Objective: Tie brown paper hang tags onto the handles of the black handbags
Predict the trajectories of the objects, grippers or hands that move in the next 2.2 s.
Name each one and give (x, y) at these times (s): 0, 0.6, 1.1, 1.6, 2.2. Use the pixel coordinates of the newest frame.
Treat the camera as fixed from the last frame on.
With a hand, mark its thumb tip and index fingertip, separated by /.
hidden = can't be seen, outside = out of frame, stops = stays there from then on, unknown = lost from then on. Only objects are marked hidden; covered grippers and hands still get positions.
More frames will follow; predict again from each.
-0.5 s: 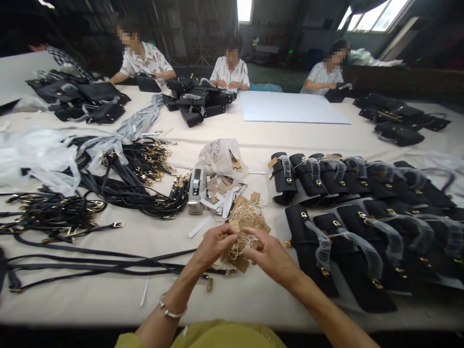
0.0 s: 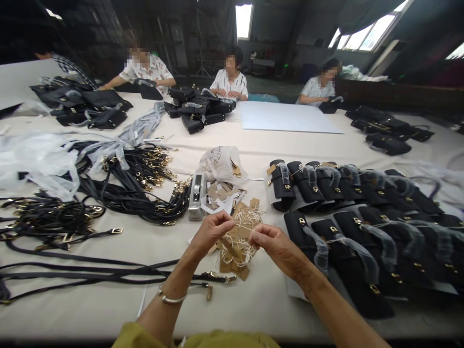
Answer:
brown paper hang tag with white string: (244, 231) (275, 306) (285, 295) (300, 242) (305, 240)
left hand: (237, 222)/(232, 227) (276, 303)/(268, 312) (298, 299)/(290, 310) (314, 239)/(308, 250) (312, 238)/(309, 242)
right hand: (250, 234)/(249, 243) (278, 279)/(276, 286) (286, 279)/(282, 278) (313, 241)/(309, 239) (310, 237)/(309, 245)

